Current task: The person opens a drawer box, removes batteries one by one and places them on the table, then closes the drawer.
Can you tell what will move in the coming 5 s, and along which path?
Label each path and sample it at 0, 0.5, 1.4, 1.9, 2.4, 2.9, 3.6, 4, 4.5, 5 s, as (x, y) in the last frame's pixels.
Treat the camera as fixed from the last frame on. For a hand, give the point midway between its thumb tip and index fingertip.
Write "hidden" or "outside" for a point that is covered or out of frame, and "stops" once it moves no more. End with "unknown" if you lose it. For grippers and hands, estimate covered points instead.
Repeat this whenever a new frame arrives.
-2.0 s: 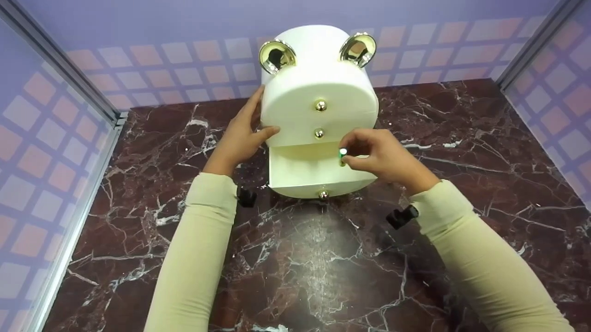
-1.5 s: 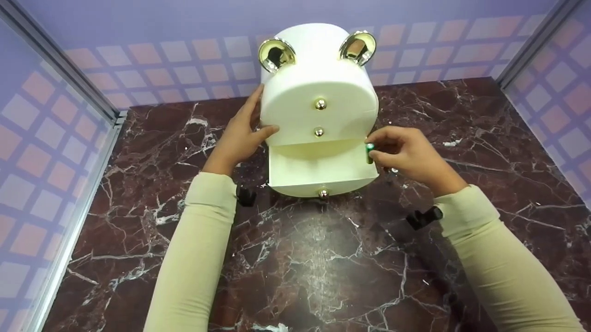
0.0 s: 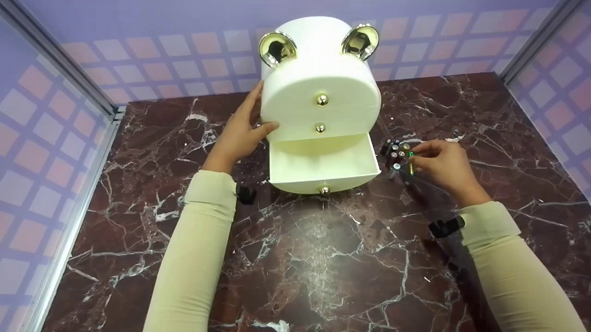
right hand: (406, 152) (403, 160) (407, 157) (411, 151) (392, 138) (355, 142) (325, 167) (318, 179) (322, 183) (325, 175)

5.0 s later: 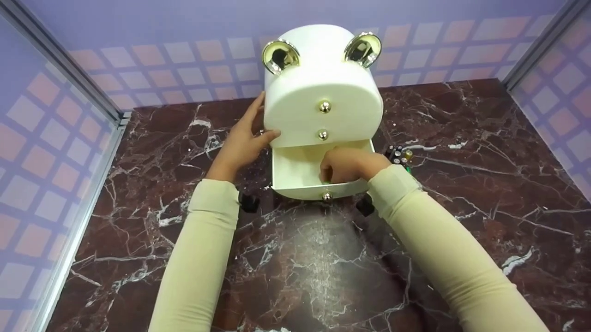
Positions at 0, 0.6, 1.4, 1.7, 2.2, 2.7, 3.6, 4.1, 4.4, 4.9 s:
light green battery: hidden (337, 170) (373, 164) (388, 164) (410, 164) (422, 172) stops
right hand: (328, 181) (338, 167) (367, 160) (382, 159) (405, 159) (417, 167) (415, 170) (419, 166) (423, 166) (423, 162)

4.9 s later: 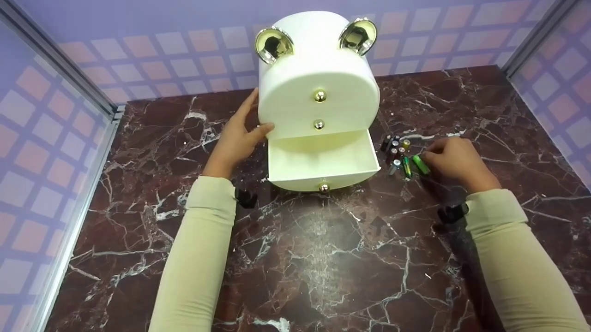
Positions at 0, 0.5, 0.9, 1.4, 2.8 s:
cream drawer with gold knob: (323, 161) (323, 161) (323, 161) (323, 162) (320, 141)
right hand: (420, 152) (403, 148) (371, 167) (323, 190) (314, 148)

